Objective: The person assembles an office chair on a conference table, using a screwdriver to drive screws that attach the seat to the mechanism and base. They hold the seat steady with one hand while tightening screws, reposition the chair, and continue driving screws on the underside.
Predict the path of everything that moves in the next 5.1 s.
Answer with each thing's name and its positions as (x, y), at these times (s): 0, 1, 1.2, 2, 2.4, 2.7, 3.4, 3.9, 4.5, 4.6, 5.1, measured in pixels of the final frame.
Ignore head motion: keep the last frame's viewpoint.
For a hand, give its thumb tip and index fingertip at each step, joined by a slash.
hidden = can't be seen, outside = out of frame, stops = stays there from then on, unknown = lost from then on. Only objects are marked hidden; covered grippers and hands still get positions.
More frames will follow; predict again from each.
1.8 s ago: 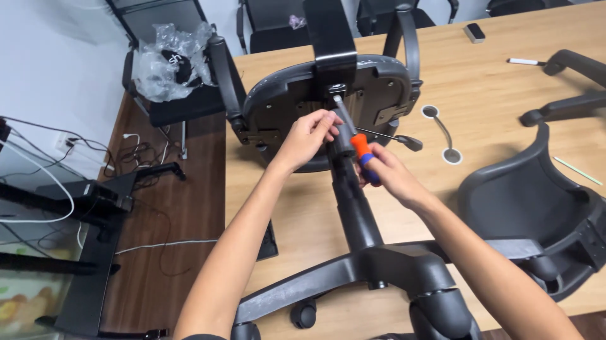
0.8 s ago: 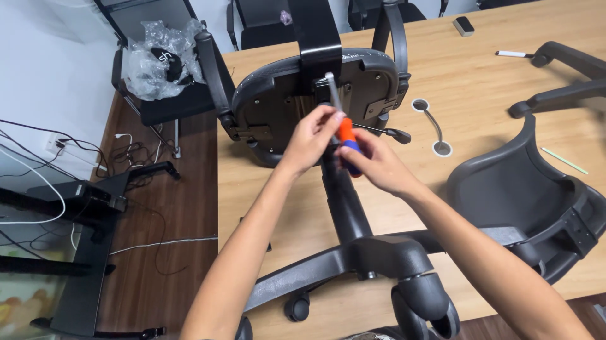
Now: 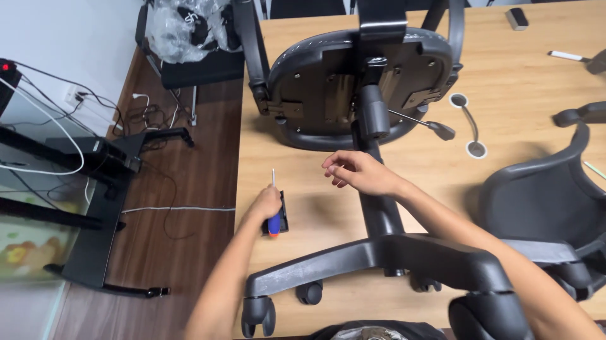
black office chair without backrest: (367, 142) (364, 119) (364, 96) (365, 82) (387, 100) (396, 110) (402, 111) (407, 106) (407, 116) (408, 114) (387, 129)
left hand: (278, 194)/(279, 195) (253, 100)/(256, 109) (252, 77)/(256, 83) (273, 36)/(268, 38) outside outside outside outside (330, 63)/(316, 19) (335, 55)/(325, 8) (382, 46)/outside
right hand: (332, 168)/(325, 169) (358, 30)/outside (349, 23)/outside (412, 11)/outside (482, 39)/(507, 34) (498, 65)/(512, 65) (499, 98)/(496, 96) (493, 101)/(487, 94) (491, 112)/(477, 111) (486, 116)/(475, 111) (426, 146)/(418, 146)

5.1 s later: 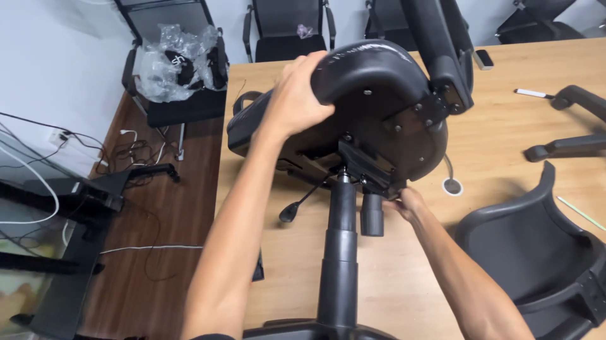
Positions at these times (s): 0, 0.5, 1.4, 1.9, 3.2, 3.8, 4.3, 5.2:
black office chair without backrest: (345, 175) (341, 176) (338, 184) (345, 184) (366, 189) (374, 187) stops
left hand: (327, 104)/(326, 55) (346, 106)/(353, 54) (342, 118)/(340, 56) (266, 135)/(275, 91) (305, 131)/(297, 75) (297, 124)/(297, 77) (286, 126)/(282, 75) (252, 240)/(244, 241)
right hand: (394, 183)/(387, 183) (385, 192)/(379, 195) (384, 109)/(372, 58) (407, 110)/(408, 66) (461, 130)/(476, 84) (464, 130)/(486, 77) (448, 125)/(461, 66) (273, 235)/(262, 224)

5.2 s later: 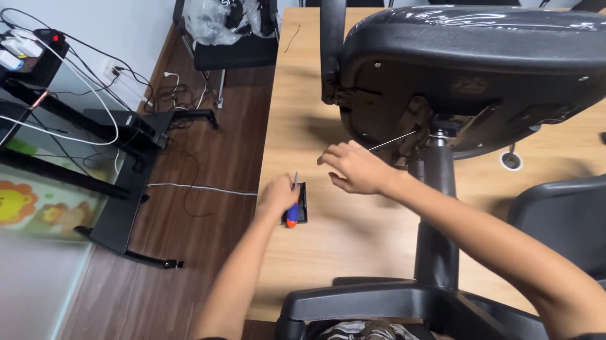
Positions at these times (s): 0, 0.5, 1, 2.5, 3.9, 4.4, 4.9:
orange and blue screwdriver: (294, 205) (293, 199) (328, 138) (435, 154) (436, 152) (433, 151) (437, 156)
left hand: (298, 185)/(289, 185) (300, 211)/(285, 205) (322, 153)/(316, 150) (388, 71)/(403, 7) (389, 69)/(400, 8) (386, 71)/(399, 11) (391, 128)/(388, 128)
right hand: (332, 175)/(322, 163) (320, 182)/(312, 176) (331, 139)/(328, 140) (421, 151)/(409, 158) (414, 149)/(405, 155) (406, 153)/(413, 154) (417, 150)/(400, 151)

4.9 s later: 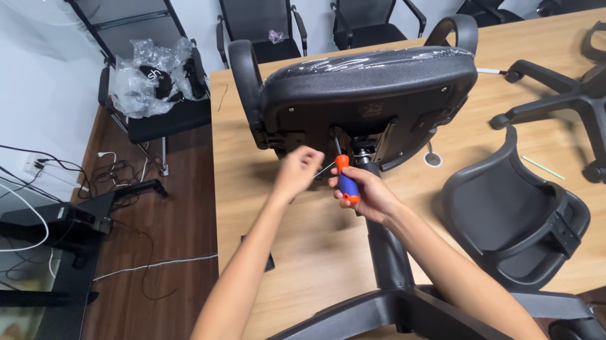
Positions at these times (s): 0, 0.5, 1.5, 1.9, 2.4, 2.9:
left hand: (321, 155)/(320, 156) (336, 155)/(348, 163) (351, 163)/(354, 165) (341, 160)/(353, 162) (345, 161)/(350, 165) (336, 163)/(347, 160)
right hand: (346, 168)/(333, 173) (333, 182)/(347, 166) (342, 188)/(349, 182) (360, 178)/(344, 184) (344, 187)/(351, 182) (350, 181)/(340, 187)

